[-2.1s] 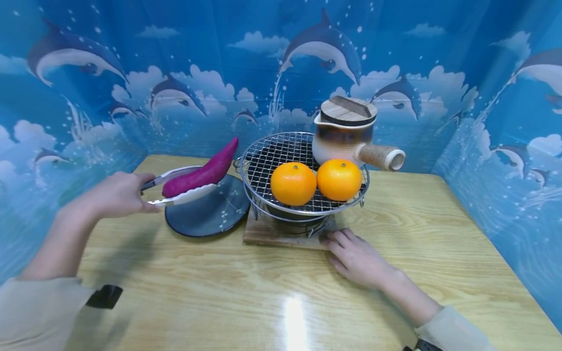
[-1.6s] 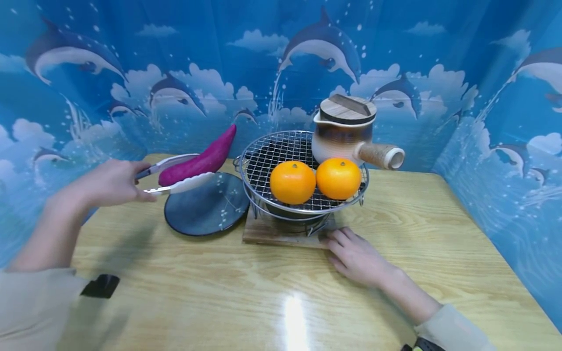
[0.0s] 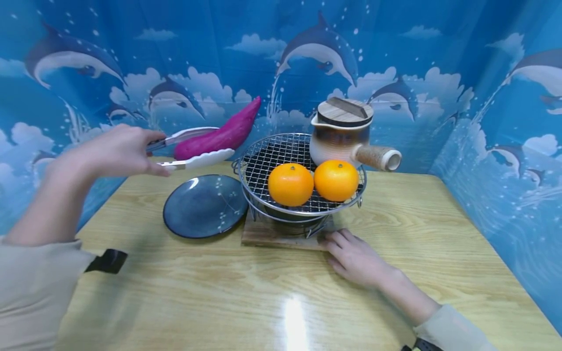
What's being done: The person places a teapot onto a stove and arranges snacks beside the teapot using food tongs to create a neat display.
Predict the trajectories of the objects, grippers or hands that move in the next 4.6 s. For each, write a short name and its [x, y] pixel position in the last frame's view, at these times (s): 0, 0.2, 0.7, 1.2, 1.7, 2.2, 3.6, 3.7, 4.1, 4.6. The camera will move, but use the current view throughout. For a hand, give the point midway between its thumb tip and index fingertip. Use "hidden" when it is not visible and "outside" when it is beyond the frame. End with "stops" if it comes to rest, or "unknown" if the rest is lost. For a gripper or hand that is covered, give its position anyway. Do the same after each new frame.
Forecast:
purple sweet potato: [221, 139] [228, 138] [240, 140] [253, 143] [263, 142] [272, 144] [277, 147] stops
white-tipped metal food tongs: [167, 154] [175, 152] [186, 151] [201, 154] [212, 152] [223, 154] [229, 155] [230, 155] stops
left hand: [170, 156] [176, 154] [188, 154] [203, 157] [214, 157] [224, 157] [231, 161] [232, 161] [233, 161] [236, 164]

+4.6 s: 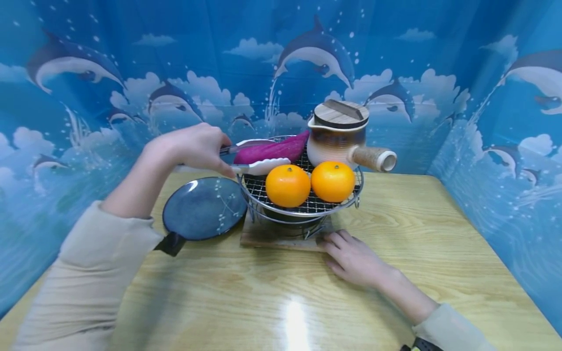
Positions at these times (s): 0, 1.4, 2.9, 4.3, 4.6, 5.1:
white-tipped metal food tongs: [232, 159] [226, 154] [190, 149] [145, 159] [144, 163] [143, 174]
left hand: [234, 166] [229, 159] [196, 153] [147, 152] [144, 159] [145, 169]

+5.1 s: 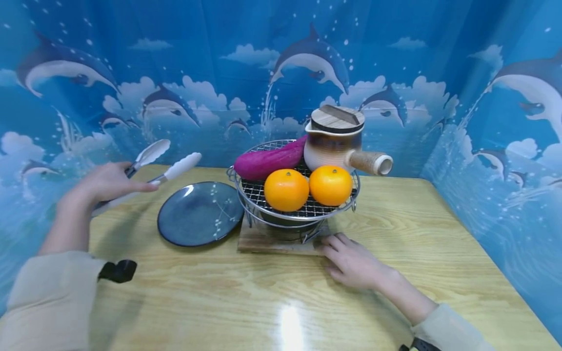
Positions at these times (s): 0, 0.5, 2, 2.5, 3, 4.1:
white-tipped metal food tongs: [138, 178] [137, 184] [128, 203] [132, 209] hidden [138, 210]
left hand: [140, 173] [138, 181] [134, 209] [137, 216] unknown

